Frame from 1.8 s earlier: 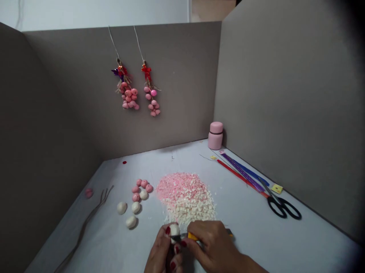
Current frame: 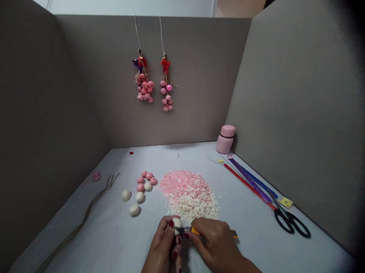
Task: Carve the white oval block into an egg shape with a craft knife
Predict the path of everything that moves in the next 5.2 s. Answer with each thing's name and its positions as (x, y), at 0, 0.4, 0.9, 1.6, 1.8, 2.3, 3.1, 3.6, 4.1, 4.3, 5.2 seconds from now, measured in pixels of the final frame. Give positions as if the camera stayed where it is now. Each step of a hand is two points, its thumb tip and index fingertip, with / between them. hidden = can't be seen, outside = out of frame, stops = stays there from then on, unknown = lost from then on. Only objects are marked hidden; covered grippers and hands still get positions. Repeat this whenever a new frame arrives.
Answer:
white oval block: (177, 224) (176, 226) (176, 225) (177, 225) (176, 225) (186, 237) (176, 226) (177, 229) (179, 225) stops
yellow craft knife: (197, 231) (199, 230) (200, 228) (198, 232) (199, 230) (205, 221) (199, 231) (200, 228) (203, 224) (203, 223) (200, 228)
left hand: (175, 218)/(179, 221) (174, 219)/(178, 220) (176, 219)/(178, 221) (175, 218)/(178, 227) (174, 218)/(177, 229) (179, 225)/(182, 230) (173, 217)/(181, 227) (175, 221)/(180, 232) (178, 222)/(178, 215) (181, 222)/(179, 214) (181, 225)/(182, 221)
right hand: (190, 230)/(197, 244) (190, 227)/(196, 241) (190, 224)/(197, 238) (191, 230)/(196, 243) (191, 228)/(196, 241) (193, 215)/(198, 228) (189, 227)/(196, 241) (192, 222)/(196, 235) (193, 217)/(199, 233) (193, 218)/(200, 234) (192, 221)/(196, 234)

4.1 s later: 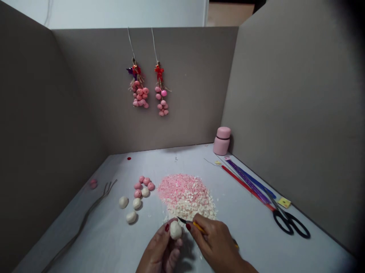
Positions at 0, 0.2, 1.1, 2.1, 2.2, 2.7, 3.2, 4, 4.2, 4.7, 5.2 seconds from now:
white oval block: (176, 231) (175, 228) (174, 230) (175, 236) (173, 234) (172, 236) (170, 236) (170, 237) (170, 236) (175, 234) (177, 241)
yellow craft knife: (200, 228) (200, 228) (198, 233) (200, 228) (200, 228) (194, 242) (193, 241) (194, 241) (195, 239) (201, 225) (203, 227)
left hand: (174, 228)/(175, 221) (177, 228)/(176, 219) (177, 231)/(179, 227) (173, 226)/(178, 237) (172, 225)/(177, 231) (166, 224)/(173, 233) (165, 225)/(171, 239) (165, 225)/(172, 236) (164, 225)/(173, 237) (173, 226)/(178, 225) (173, 225)/(181, 243)
right hand: (190, 222)/(197, 238) (190, 223)/(197, 239) (189, 226)/(194, 240) (189, 225)/(196, 240) (190, 223)/(197, 238) (184, 239)/(192, 255) (184, 239)/(190, 252) (183, 241)/(191, 254) (185, 237)/(191, 251) (190, 219)/(196, 234) (189, 218)/(197, 233)

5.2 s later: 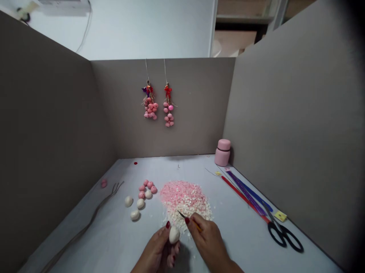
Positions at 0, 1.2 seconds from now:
white oval block: (174, 234) (228, 203)
yellow craft knife: (198, 226) (238, 227)
left hand: (172, 220)/(177, 238) outside
right hand: (186, 217)/(192, 232) (225, 194)/(235, 208)

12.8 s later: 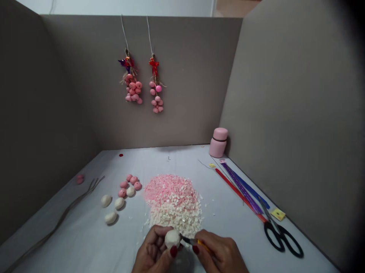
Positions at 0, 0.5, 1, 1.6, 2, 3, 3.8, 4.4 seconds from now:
white oval block: hidden hidden (174, 239) (176, 247) (174, 239) (171, 241) (178, 248) hidden
yellow craft knife: (204, 246) (206, 240) (204, 240) (205, 238) (205, 241) (205, 239) (202, 255) (209, 237)
right hand: (194, 244)/(197, 259) (194, 233)/(200, 252) (194, 235)/(199, 253) (195, 235)/(199, 251) (195, 238)/(198, 255) (195, 239)/(199, 254) (191, 255)/(196, 267) (198, 233)/(202, 247)

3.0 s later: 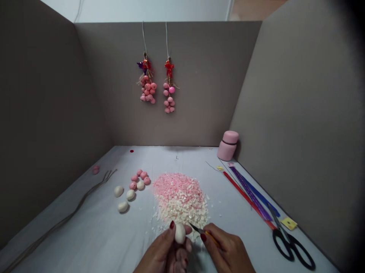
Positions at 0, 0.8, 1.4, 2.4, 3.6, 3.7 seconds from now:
white oval block: (180, 233) (185, 240) hidden (186, 241) stops
yellow craft knife: (211, 237) (207, 251) (215, 234) (207, 251) stops
left hand: (179, 222)/(189, 230) (191, 249)/(194, 245) unknown
right hand: (201, 234)/(204, 249) (197, 248)/(201, 261) (205, 229)/(208, 243) (198, 251)/(200, 260) (198, 250)/(202, 257) (198, 250)/(201, 256)

